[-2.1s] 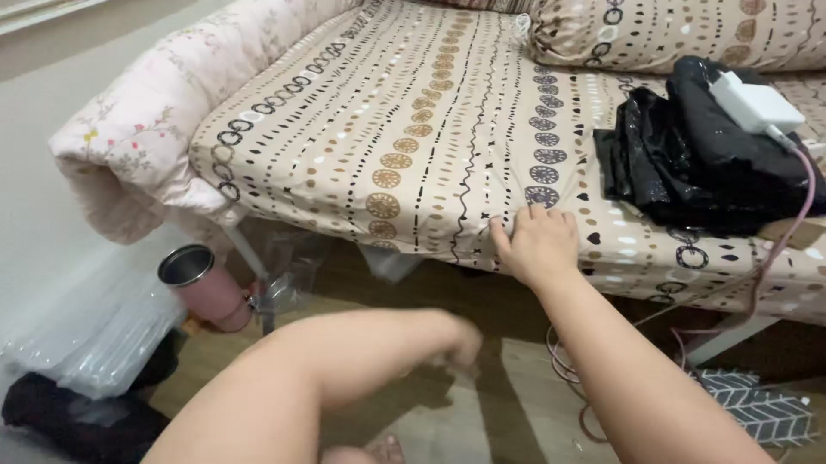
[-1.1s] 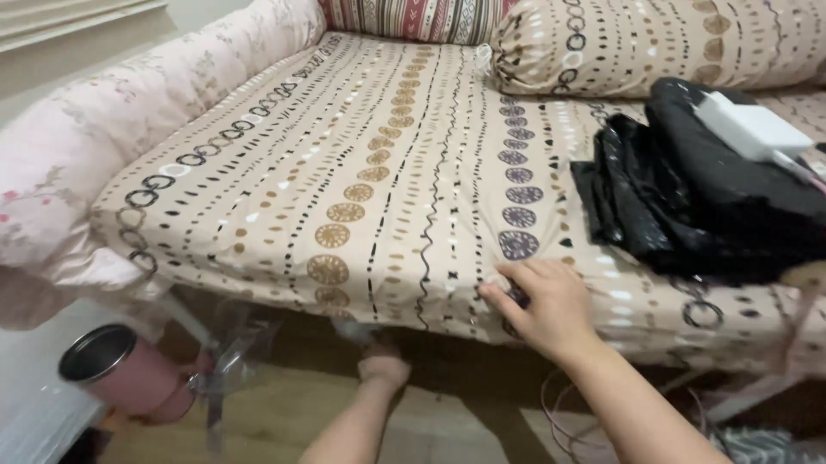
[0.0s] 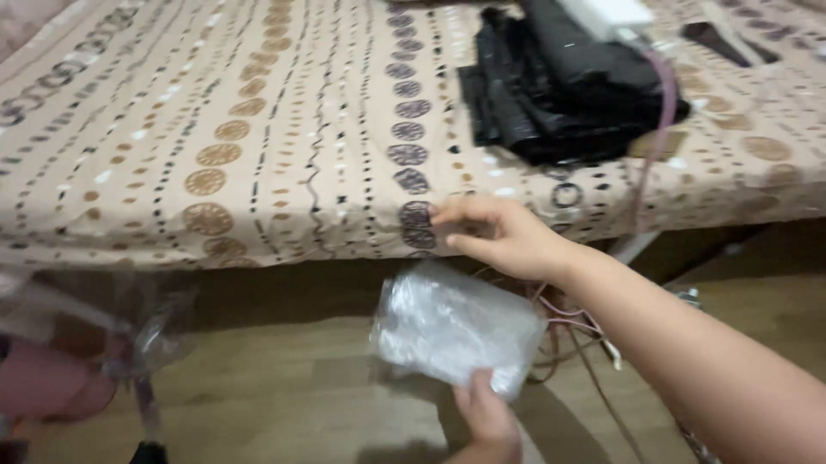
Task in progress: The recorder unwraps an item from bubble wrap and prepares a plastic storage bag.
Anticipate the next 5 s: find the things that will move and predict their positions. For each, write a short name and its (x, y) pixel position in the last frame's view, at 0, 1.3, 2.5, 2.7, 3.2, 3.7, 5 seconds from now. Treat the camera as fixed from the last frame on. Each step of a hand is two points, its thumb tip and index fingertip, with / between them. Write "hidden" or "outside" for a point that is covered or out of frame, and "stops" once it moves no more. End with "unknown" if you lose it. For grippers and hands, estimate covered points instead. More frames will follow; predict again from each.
left hand: (476, 370)/(467, 357) (543, 215)/(507, 134) (629, 274)/(606, 219) (576, 286)/(588, 237) (566, 317)/(529, 262) (568, 304)/(543, 210) (561, 282)/(546, 208)
right hand: (451, 246)/(436, 226) (803, 329)/outside (666, 293)/(704, 195) (716, 244)/(681, 171) (756, 187)/(783, 139) (708, 248)/(704, 175) (700, 355)/(684, 316)

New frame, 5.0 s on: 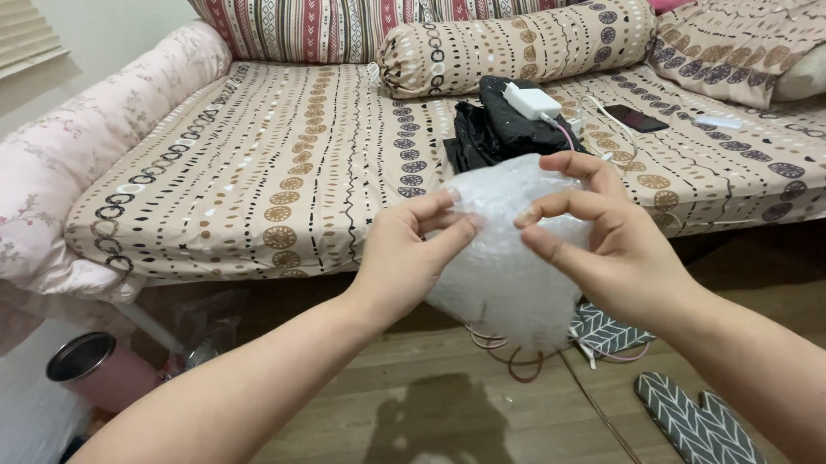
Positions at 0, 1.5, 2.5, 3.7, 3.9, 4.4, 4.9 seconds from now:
clear bubble wrap: (514, 258) (540, 337) (504, 336) (518, 345) (547, 346) (534, 358) (503, 343)
left hand: (475, 225)/(472, 198) (502, 262)/(532, 223) (520, 303)/(494, 279) (493, 255)/(490, 219) (491, 257)/(492, 223) (491, 257)/(507, 251) (490, 262)/(494, 267)
right hand: (529, 243)/(525, 231) (534, 233)/(530, 228) (516, 262)/(531, 256) (517, 264)/(502, 259) (523, 253)/(499, 254) (523, 256)/(515, 247) (531, 275)/(515, 266)

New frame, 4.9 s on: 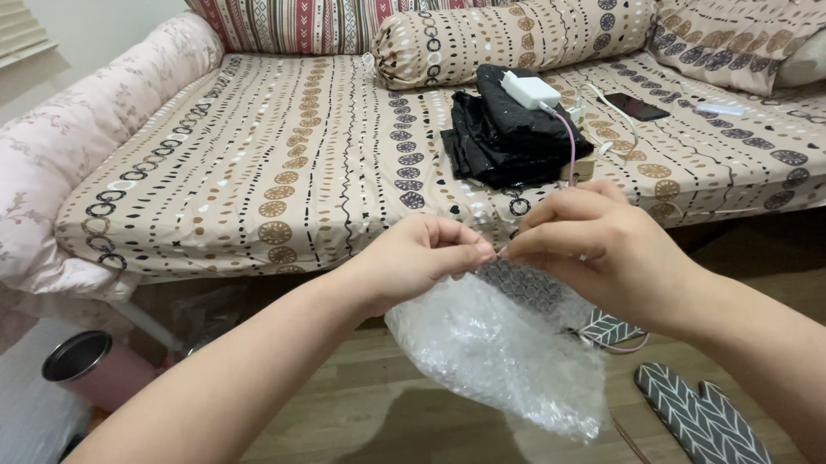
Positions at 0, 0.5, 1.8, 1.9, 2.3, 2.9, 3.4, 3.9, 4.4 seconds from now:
clear bubble wrap: (501, 338) (503, 354) (513, 315) (521, 318) (584, 324) (712, 358) (605, 336) (648, 392) (654, 380)
small scrap of clear tape: hidden hidden hidden hidden hidden (759, 272) outside hidden hidden
left hand: (487, 255)/(491, 260) (485, 255)/(484, 270) (505, 239)/(512, 239) (512, 239)/(518, 241) (574, 252)/(574, 253) (741, 283)/(730, 280) (635, 298)/(618, 286) (680, 355)/(662, 345) (669, 333)/(655, 329)
right hand: (529, 268)/(512, 258) (534, 277)/(520, 271) (519, 245)/(529, 253) (524, 254)/(525, 255) (586, 253)/(578, 263) (773, 285)/(785, 291) outside outside outside

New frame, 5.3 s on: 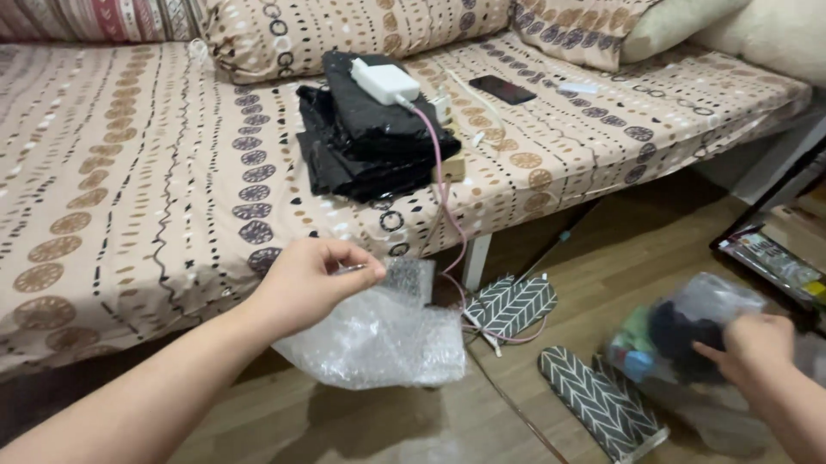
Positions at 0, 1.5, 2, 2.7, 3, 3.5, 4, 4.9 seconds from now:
clear bubble wrap: (374, 333) (342, 290) (351, 252) (359, 312) (354, 299) (361, 310) stops
clear plastic bag of trash: (697, 354) (390, 441) stops
left hand: (378, 275)/(374, 276) (263, 214)/(278, 217) (228, 182)/(259, 182) (319, 224)/(340, 211) (343, 251)/(336, 193) (342, 248)/(336, 197) (366, 285)/(348, 194) (337, 241)/(334, 195)
right hand: (750, 315)/(745, 308) (440, 307)/(436, 278) (435, 192)/(425, 196) (450, 243)/(441, 225) (427, 261)/(423, 255) (426, 256)/(416, 256) (427, 252)/(423, 267) (436, 254)/(430, 233)

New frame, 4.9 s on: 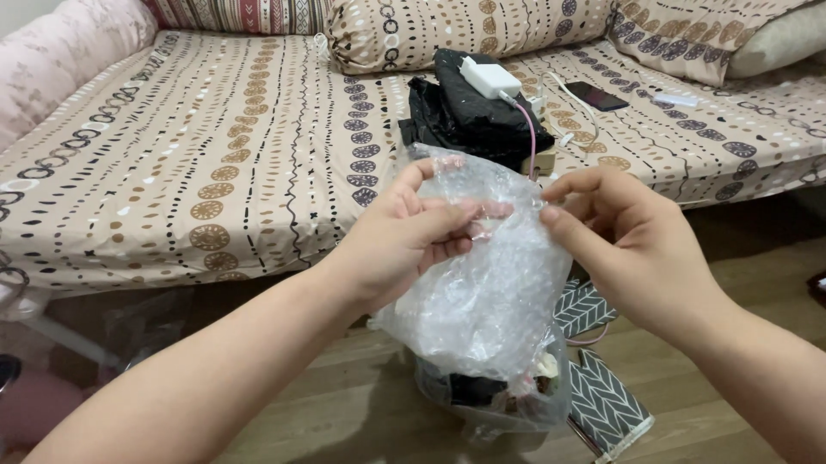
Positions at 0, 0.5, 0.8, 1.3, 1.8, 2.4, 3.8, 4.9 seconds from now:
clear bubble wrap: (478, 271) (479, 264) (465, 258) (457, 251) (464, 257) (461, 251) (494, 302) (464, 308)
crumpled strip of clear tape: hidden hidden hidden hidden hidden hidden (542, 205) (541, 231)
left hand: (469, 203)/(460, 169) (482, 222)/(461, 153) (491, 234)/(457, 147) (504, 263)/(470, 155) (488, 268)/(473, 165) (501, 273)/(499, 180) (511, 234)/(491, 208) (493, 255)/(488, 252)
right hand: (549, 224)/(543, 207) (518, 255)/(536, 226) (520, 256)/(533, 241) (515, 256)/(541, 258) (523, 253)/(543, 254) (518, 285)/(526, 271) (571, 195)/(566, 187) (565, 221)/(556, 230)

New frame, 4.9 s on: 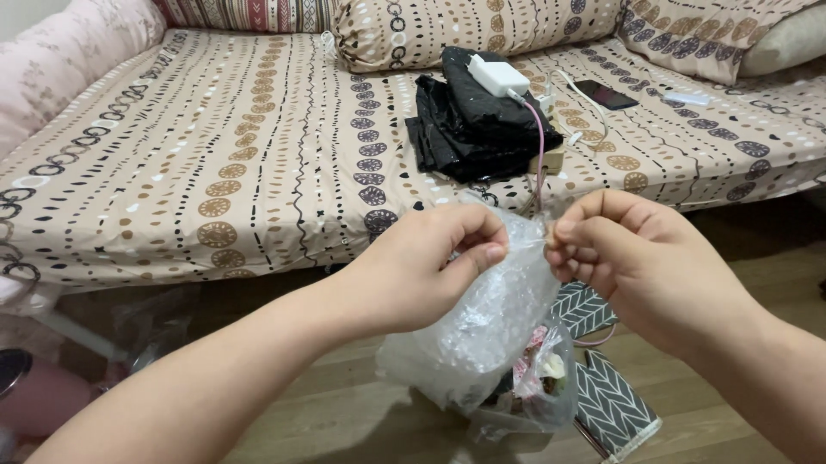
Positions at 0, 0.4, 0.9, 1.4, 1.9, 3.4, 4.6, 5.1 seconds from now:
clear bubble wrap: (471, 307) (478, 338) (384, 265) (392, 274) (431, 259) (479, 265) (488, 276) (473, 298)
crumpled strip of clear tape: (549, 229) (566, 226) (546, 263) hidden hidden hidden hidden hidden
left hand: (500, 254)/(495, 250) (482, 256)/(481, 253) (393, 189)/(389, 193) (398, 194)/(392, 196) (406, 191)/(407, 192) (401, 213)/(408, 209) (397, 215)/(397, 214) (463, 241)/(469, 234)
right hand: (573, 220)/(564, 229) (587, 223)/(584, 230) (565, 251)/(562, 250) (483, 376)/(477, 359) (488, 355)/(482, 346) (628, 211)/(541, 217) (648, 177)/(632, 161) (556, 231)/(533, 185)

